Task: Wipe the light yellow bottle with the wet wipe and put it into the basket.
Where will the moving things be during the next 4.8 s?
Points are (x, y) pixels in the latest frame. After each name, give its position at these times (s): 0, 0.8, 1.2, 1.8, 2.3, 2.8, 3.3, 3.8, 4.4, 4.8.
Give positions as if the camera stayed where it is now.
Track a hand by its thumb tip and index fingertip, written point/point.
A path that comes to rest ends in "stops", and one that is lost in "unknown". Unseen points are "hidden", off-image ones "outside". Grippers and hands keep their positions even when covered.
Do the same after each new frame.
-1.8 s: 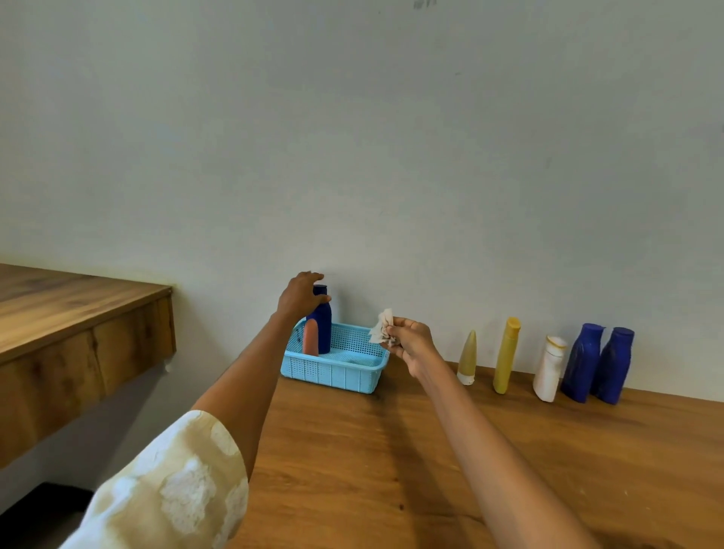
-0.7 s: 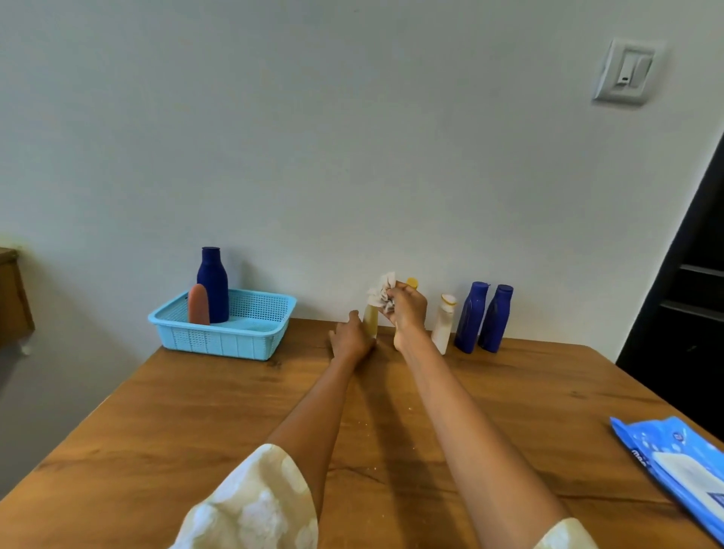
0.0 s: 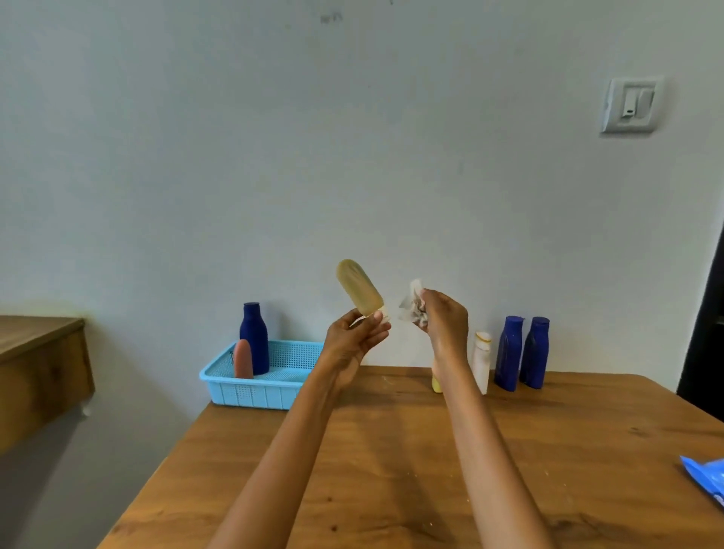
light yellow bottle with white cap: (361, 289) (386, 272) (386, 275) (387, 276) (384, 276) (374, 270) (376, 275) (387, 275) (400, 285) (401, 287)
crumpled white wet wipe: (413, 303) (412, 293) (414, 295) (414, 300) (426, 268) (389, 290) (390, 292) (402, 290) (418, 286) (412, 312)
left hand: (380, 314)/(379, 309) (389, 303)/(381, 288) (386, 307)/(374, 292) (387, 306)/(376, 294) (384, 306)/(368, 292) (374, 298)/(362, 290) (377, 300)/(373, 295) (384, 304)/(383, 295) (396, 309)/(399, 307) (398, 312)/(403, 309)
right hand: (421, 287)/(415, 305) (409, 288)/(412, 275) (409, 290)/(429, 274) (404, 289)/(427, 279) (419, 270)/(431, 260) (402, 293)/(397, 288) (390, 290)/(392, 273) (400, 288)/(406, 279) (416, 283)/(417, 280) (407, 298)/(403, 299)

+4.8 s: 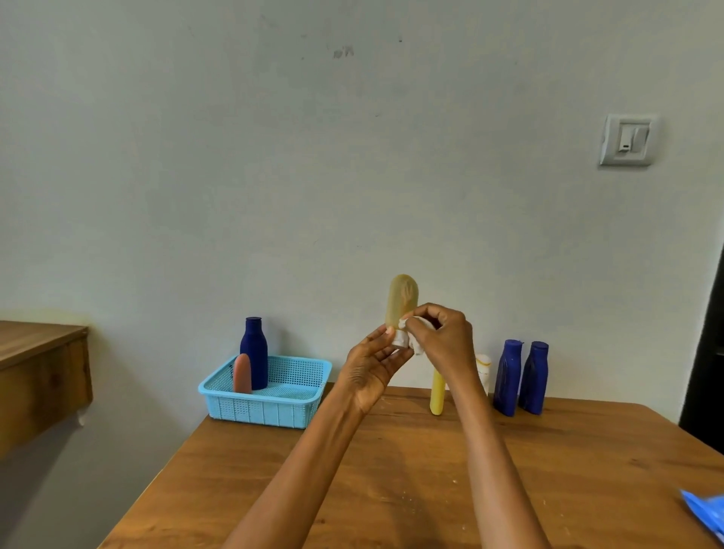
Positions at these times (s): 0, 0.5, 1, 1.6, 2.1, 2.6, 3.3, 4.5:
light yellow bottle with white cap: (402, 307) (402, 303) (402, 307) (402, 310) (387, 305) (394, 315) (392, 315) (378, 308)
crumpled white wet wipe: (412, 332) (416, 303) (405, 289) (428, 301) (413, 314) (394, 335) (403, 302) (374, 313)
left hand: (398, 331)/(403, 328) (398, 326)/(401, 322) (400, 330)/(400, 321) (397, 331)/(396, 328) (385, 324)/(387, 323) (390, 338)/(386, 331) (388, 333)/(383, 329) (377, 329)/(378, 329)
right hand: (407, 317)/(403, 318) (421, 308)/(422, 298) (411, 309)/(415, 282) (435, 308)/(436, 288) (424, 311)/(414, 301) (401, 324)/(396, 327) (411, 312)/(403, 301) (378, 326)/(373, 307)

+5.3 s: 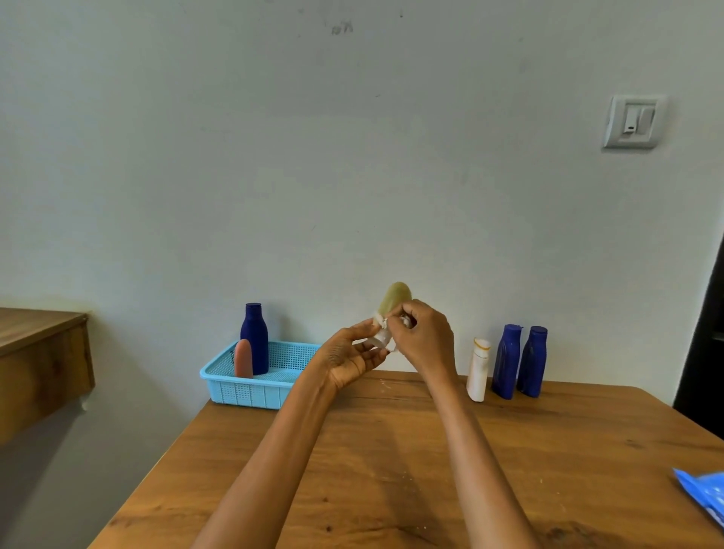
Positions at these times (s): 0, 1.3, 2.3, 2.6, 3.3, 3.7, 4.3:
light yellow bottle with white cap: (393, 308) (388, 312) (380, 313) (392, 310) (396, 313) (378, 310) (382, 311)
crumpled white wet wipe: (387, 325) (412, 303) (380, 325) (409, 293) (419, 293) (378, 319) (385, 297)
left hand: (380, 328)/(384, 326) (375, 328)/(382, 332) (374, 330)/(380, 327) (382, 325)/(386, 323) (384, 328)/(389, 324) (370, 327)/(377, 316) (378, 330)/(370, 313)
right hand: (393, 313)/(391, 321) (419, 301)/(415, 292) (394, 312)/(385, 317) (411, 306)/(415, 284) (423, 304)/(426, 282) (394, 312)/(384, 314) (394, 308)/(386, 297)

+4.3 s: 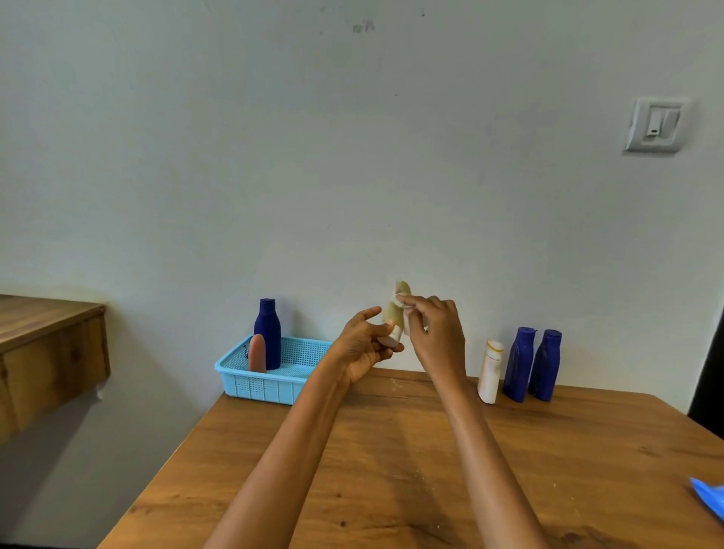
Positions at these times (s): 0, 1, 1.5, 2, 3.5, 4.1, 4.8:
light yellow bottle with white cap: (397, 310) (405, 309) (391, 310) (391, 314) (380, 301) (375, 301) (368, 299)
crumpled white wet wipe: (400, 297) (435, 290) (394, 289) (406, 297) (387, 285) (382, 286) (378, 290)
left hand: (393, 329)/(384, 312) (399, 318)/(372, 268) (383, 304)/(350, 269) (379, 305)/(353, 268) (383, 305)/(355, 268) (378, 306)/(354, 272) (367, 296)/(343, 275)
right hand: (409, 307)/(402, 296) (443, 294)/(442, 281) (407, 300)/(403, 282) (408, 299)/(409, 282) (390, 294)/(390, 280) (386, 299)/(380, 282) (385, 301)/(376, 281)

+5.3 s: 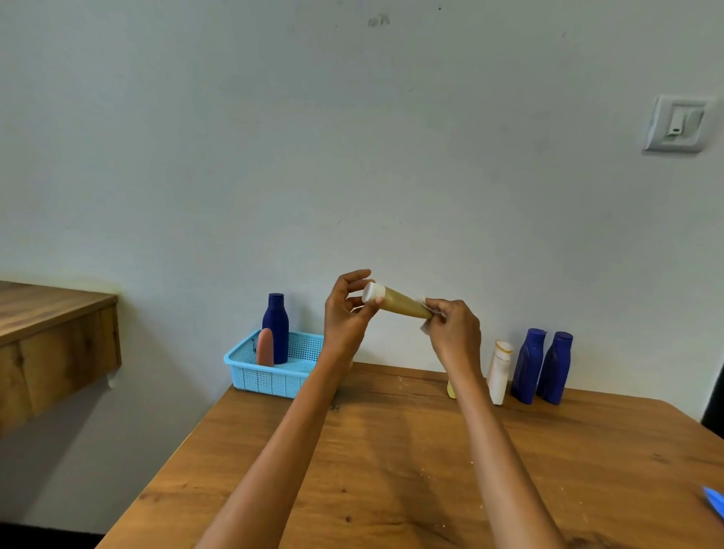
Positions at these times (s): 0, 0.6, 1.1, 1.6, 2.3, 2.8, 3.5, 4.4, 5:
light yellow bottle with white cap: (397, 302) (383, 302) (400, 308) (409, 304) (393, 305) (416, 310) (416, 309) (402, 298) (390, 294)
crumpled white wet wipe: (430, 318) (397, 302) (435, 312) (443, 298) (406, 286) (441, 303) (434, 294) (458, 281) (406, 287)
left hand: (382, 295)/(367, 270) (385, 304)/(372, 277) (384, 309)/(378, 276) (384, 302)/(374, 299) (395, 314)/(386, 296) (402, 322)/(400, 294) (402, 321)/(402, 294) (391, 301)/(381, 285) (382, 296)/(372, 286)
right hand: (432, 314)/(429, 296) (401, 300)/(395, 282) (433, 310)/(433, 295) (447, 307)/(443, 285) (402, 296)/(398, 278) (439, 305)/(437, 288) (442, 299)/(438, 286) (460, 289)/(459, 272) (417, 296)/(406, 285)

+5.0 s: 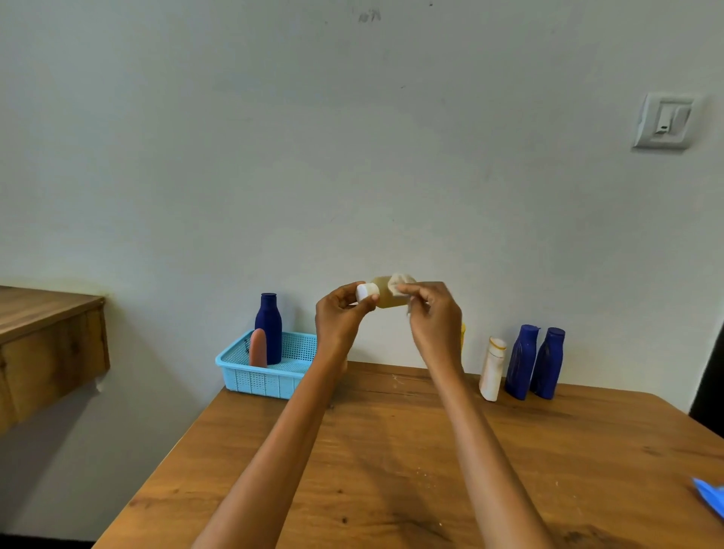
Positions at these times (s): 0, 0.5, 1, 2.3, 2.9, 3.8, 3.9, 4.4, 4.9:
light yellow bottle with white cap: (385, 292) (378, 297) (409, 303) (393, 312) (387, 311) (394, 301) (393, 304) (399, 291) (361, 282)
crumpled white wet wipe: (400, 285) (395, 289) (438, 297) (406, 309) (401, 302) (420, 296) (413, 293) (430, 282) (405, 302)
left hand: (376, 294)/(366, 284) (373, 297)/(365, 294) (397, 313)/(388, 290) (388, 323)/(393, 280) (389, 314)/(378, 280) (384, 301)/(376, 300) (388, 307)/(382, 307) (381, 301)/(394, 315) (384, 299)/(390, 305)
right hand: (412, 294)/(401, 283) (397, 303)/(387, 282) (442, 301)/(445, 278) (409, 301)/(407, 298) (393, 298)/(398, 290) (421, 307)/(426, 289) (412, 307)/(416, 290) (428, 295)/(431, 280) (412, 303)/(406, 295)

